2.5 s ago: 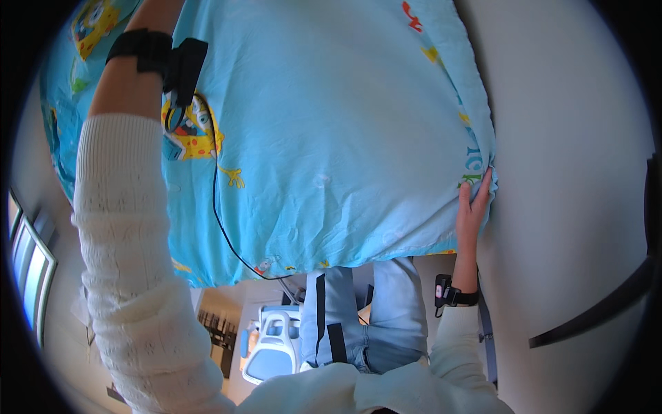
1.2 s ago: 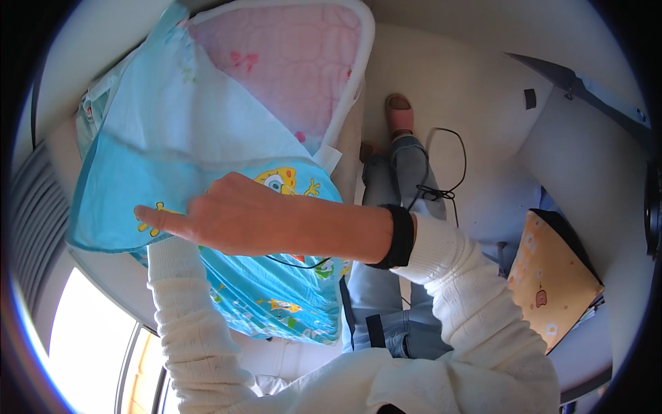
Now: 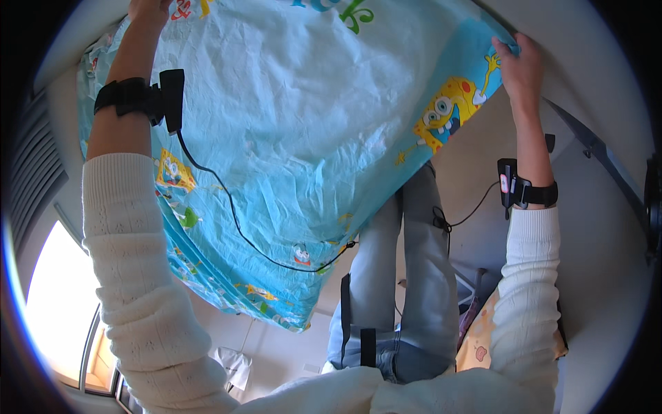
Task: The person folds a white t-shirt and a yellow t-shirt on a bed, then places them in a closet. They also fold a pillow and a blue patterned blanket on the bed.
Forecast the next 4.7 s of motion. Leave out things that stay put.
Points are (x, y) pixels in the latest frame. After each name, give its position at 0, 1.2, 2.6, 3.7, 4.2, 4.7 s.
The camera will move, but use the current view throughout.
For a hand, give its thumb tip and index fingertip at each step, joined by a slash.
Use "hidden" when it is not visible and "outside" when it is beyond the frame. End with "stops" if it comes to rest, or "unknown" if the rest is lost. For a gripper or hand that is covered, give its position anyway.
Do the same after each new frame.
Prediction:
blue cartoon-print bed sheet: (238, 186) (227, 176) (222, 212) (257, 222) (227, 239) (227, 239)
left hand: outside outside (257, 200)/(349, 175) (332, 253)/(330, 238) (328, 309)/(329, 302) (344, 335)/(345, 331)
right hand: (493, 36)/(505, 39) (514, 53)/(516, 57) (357, 189)/(376, 149) (321, 30)/outside (292, 298)/(281, 292) (301, 289)/(285, 279)

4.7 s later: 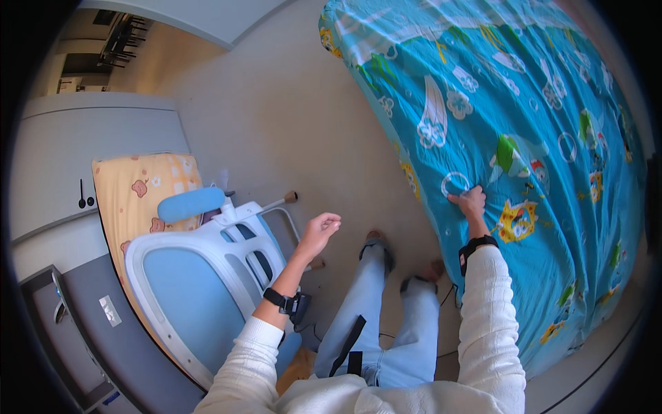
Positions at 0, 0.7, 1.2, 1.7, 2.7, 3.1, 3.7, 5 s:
left hand: (338, 222)/(341, 218) (299, 63)/(303, 64) (251, 2)/(254, 5) outside unknown
right hand: (449, 198)/(475, 190) (445, 213)/(469, 210) (393, 40)/(405, 45) (378, 27)/(399, 43) (358, 22)/(372, 44) (371, 6)/(364, 14) outside/(454, 7) outside

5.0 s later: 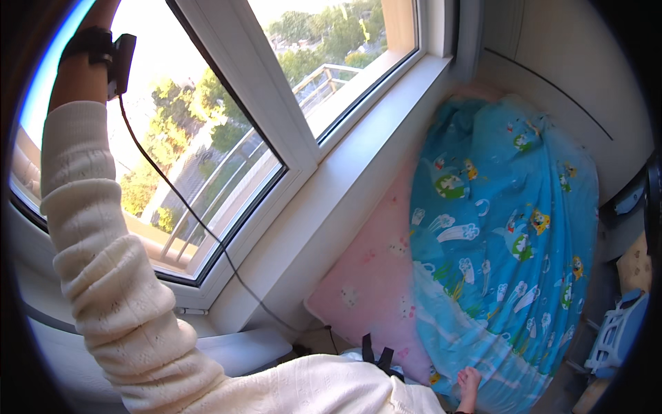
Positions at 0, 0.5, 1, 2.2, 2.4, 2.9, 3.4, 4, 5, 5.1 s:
blue cartoon-print bed sheet: (507, 228) (507, 228) (507, 273) (533, 303) (526, 307) (532, 294) (497, 277) (458, 286) (504, 276) (504, 276)
right hand: (467, 369)/(466, 368) (461, 360)/(460, 360) (426, 359)/(440, 349) (518, 317)/(530, 314) (511, 312)/(519, 306) (513, 316)/(514, 313) (429, 374)/(426, 373) (347, 357)/(343, 355) (476, 413)/(474, 412) outside

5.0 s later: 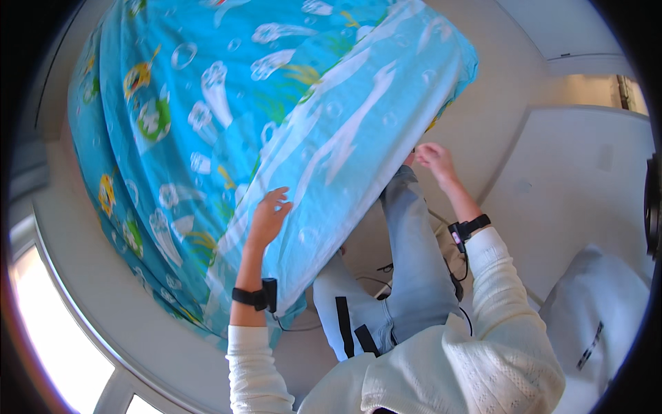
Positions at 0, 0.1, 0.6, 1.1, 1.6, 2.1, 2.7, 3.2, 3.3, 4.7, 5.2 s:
blue cartoon-print bed sheet: (222, 103) (222, 103) (318, 13) (324, 11) (304, 19) (296, 16) (236, 111) (204, 198) (203, 199) (219, 263) (224, 214)
left hand: (288, 208)/(287, 192) (329, 175)/(328, 160) (418, 105)/(412, 92) (448, 129)/(440, 108) (441, 137)/(439, 138) (445, 133)/(442, 128) (274, 235)/(262, 230) (230, 334)/(227, 348) (228, 336)/(228, 347) (277, 347)/(280, 344) (262, 343)/(258, 348)
right hand: (419, 148)/(417, 148) (449, 120)/(447, 123) (465, 57)/(467, 63) (489, 48)/(479, 52) (474, 57)/(469, 65) (463, 36)/(469, 26) (338, 176)/(339, 153) (354, 149)/(351, 128) (354, 146)/(351, 127) (159, 327)/(163, 323) (176, 303)/(176, 298)

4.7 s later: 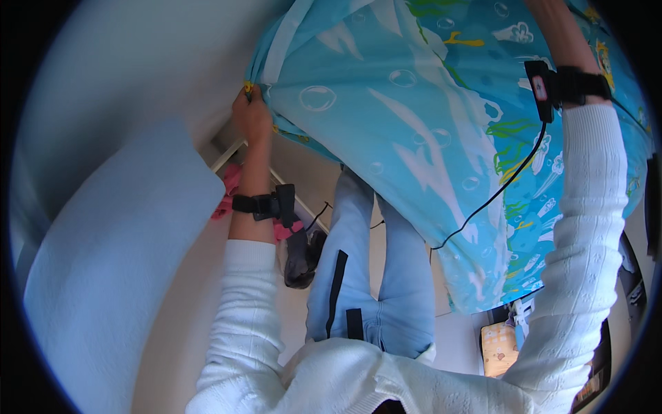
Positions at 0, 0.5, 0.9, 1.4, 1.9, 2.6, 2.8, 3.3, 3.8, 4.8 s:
blue cartoon-print bed sheet: (476, 103) (487, 107) (546, 142) (498, 121) (505, 101) (503, 101) (500, 103) (492, 85) (487, 75) (495, 60)
left hand: (255, 87)/(257, 87) (294, 82)/(281, 69) (454, 121)/(462, 125) (360, 12)/(343, 12) (303, 8)/(317, 4) (358, 30)/(351, 15) (338, 16)/(333, 8) (322, 38)/(307, 17) (289, 27)/(297, 28) (309, 51)/(302, 51)

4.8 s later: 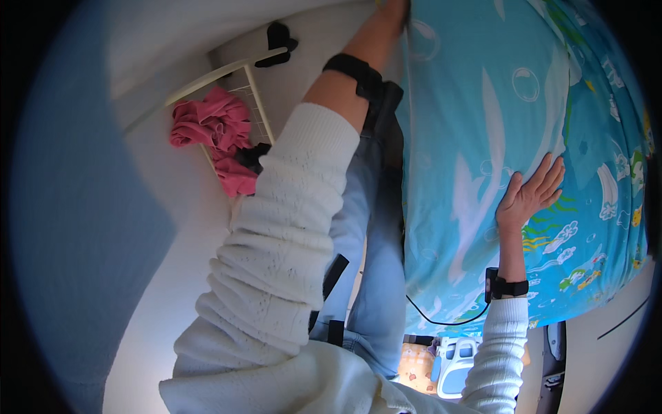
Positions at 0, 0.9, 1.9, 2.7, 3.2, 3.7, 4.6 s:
blue cartoon-print bed sheet: (569, 145) (591, 214) (582, 200) (575, 174) (566, 156) (549, 156) (526, 215)
left hand: (424, 11)/(408, 5) (625, 130)/(629, 120) unknown
right hand: (519, 171)/(549, 153) (553, 220)/(563, 220) (542, 228)/(550, 235) (572, 232)/(570, 234) (570, 231)/(568, 234) (569, 230)/(569, 232) (460, 285)/(461, 290)

